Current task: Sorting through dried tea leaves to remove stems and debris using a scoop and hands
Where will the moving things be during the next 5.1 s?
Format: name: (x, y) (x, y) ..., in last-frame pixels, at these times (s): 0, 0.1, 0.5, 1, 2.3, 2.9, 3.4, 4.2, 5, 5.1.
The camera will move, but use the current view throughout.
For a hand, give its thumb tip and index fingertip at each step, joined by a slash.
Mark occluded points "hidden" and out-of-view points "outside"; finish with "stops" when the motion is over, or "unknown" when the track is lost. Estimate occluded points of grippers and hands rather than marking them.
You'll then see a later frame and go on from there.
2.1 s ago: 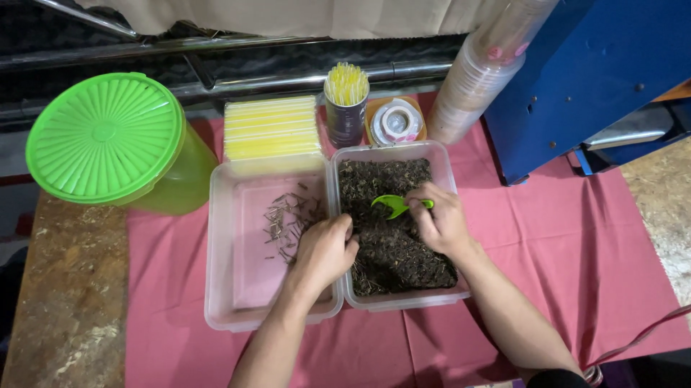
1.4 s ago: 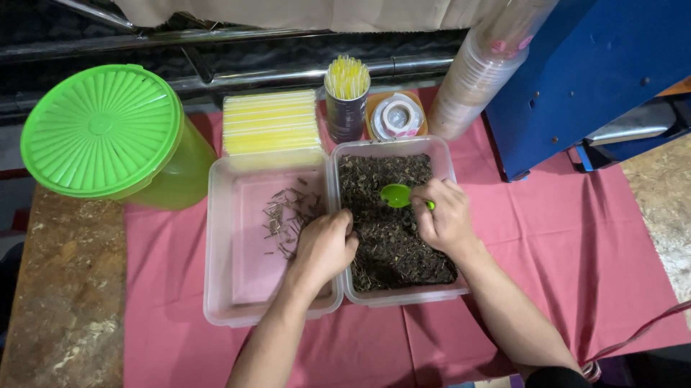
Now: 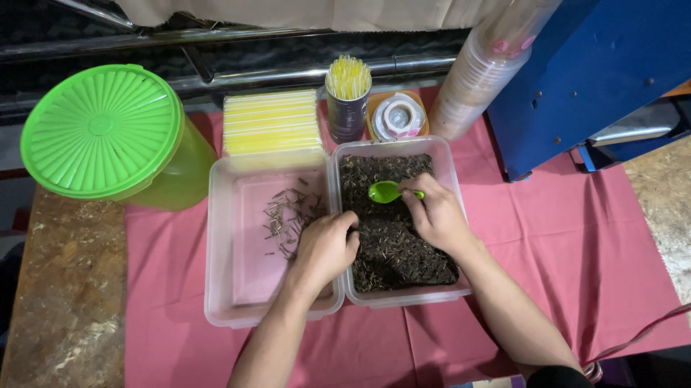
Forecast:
green plastic scoop: (390, 192) (399, 185) (414, 191) (400, 196) (396, 179) (395, 170) (387, 199) (389, 208) stops
right hand: (403, 191)/(396, 189) (416, 185)/(409, 183) (430, 182)/(425, 187) (411, 192)/(407, 194) (400, 195)/(395, 189) (407, 188)/(400, 176) (399, 202)/(391, 197) (407, 205)/(397, 205) (409, 200)/(402, 200) (410, 197)/(403, 199)

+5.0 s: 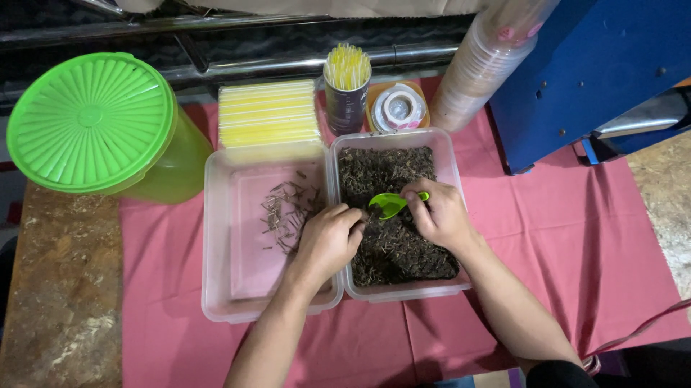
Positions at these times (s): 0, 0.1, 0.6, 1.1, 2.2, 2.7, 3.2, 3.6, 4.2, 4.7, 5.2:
green plastic scoop: (393, 203) (394, 204) (391, 206) (390, 207) (396, 183) (397, 179) (396, 182) (396, 181) (397, 182) (387, 180) (387, 192)
left hand: (364, 226)/(361, 222) (364, 225)/(363, 224) (366, 227)/(365, 224) (366, 228)/(365, 221) (357, 218)/(359, 217) (357, 217)/(358, 214) (321, 213)/(319, 214) (320, 213)/(322, 214) (309, 222)/(312, 221) (356, 237)/(355, 240) (359, 236)/(350, 242)
right hand: (409, 194)/(402, 194) (410, 191)/(403, 193) (406, 196)/(401, 197) (407, 193)/(402, 199) (410, 190)/(404, 186) (413, 186)/(406, 182) (414, 185)/(407, 182) (416, 185)/(407, 181) (416, 187)/(409, 183) (402, 187)/(395, 179) (402, 194)/(396, 189)

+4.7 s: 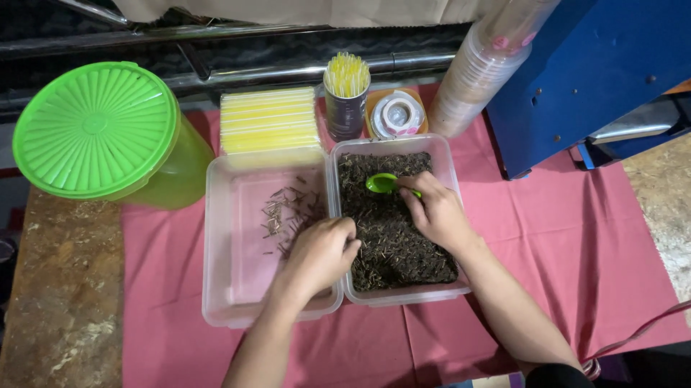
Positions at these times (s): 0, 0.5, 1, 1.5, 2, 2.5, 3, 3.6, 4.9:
green plastic scoop: (387, 184) (386, 196) (380, 204) (395, 185) (388, 205) (386, 210) (400, 184) (385, 200) (386, 244)
left hand: (356, 241)/(354, 244) (359, 240)/(350, 246) (358, 241)/(351, 238) (352, 238)/(348, 223) (351, 238)/(350, 222) (348, 237)/(347, 224) stops
right hand: (401, 191)/(394, 183) (401, 198)/(396, 193) (397, 204)/(391, 201) (423, 186)/(412, 185) (401, 201)/(396, 199) (396, 204)/(392, 202) (428, 178)/(415, 175) (403, 200)/(399, 192) (388, 220)/(389, 230)

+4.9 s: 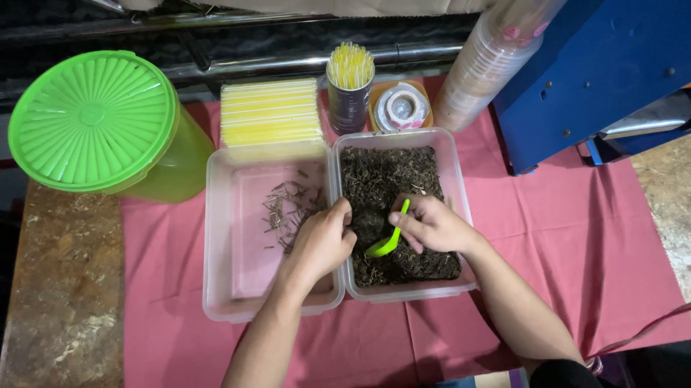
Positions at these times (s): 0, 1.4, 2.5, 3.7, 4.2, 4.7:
green plastic scoop: (389, 239) (401, 185) (404, 185) (398, 190) (404, 174) (397, 184)
right hand: (391, 215)/(392, 226) (413, 187)/(410, 185) (416, 185)/(414, 185) (409, 191)/(406, 190) (419, 180)/(414, 177) (407, 187)/(403, 182)

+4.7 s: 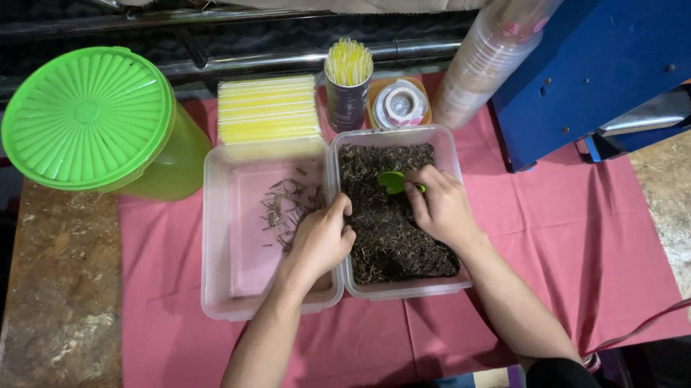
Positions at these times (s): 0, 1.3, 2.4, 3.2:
green plastic scoop: (395, 182) (398, 200) (397, 182) (393, 201)

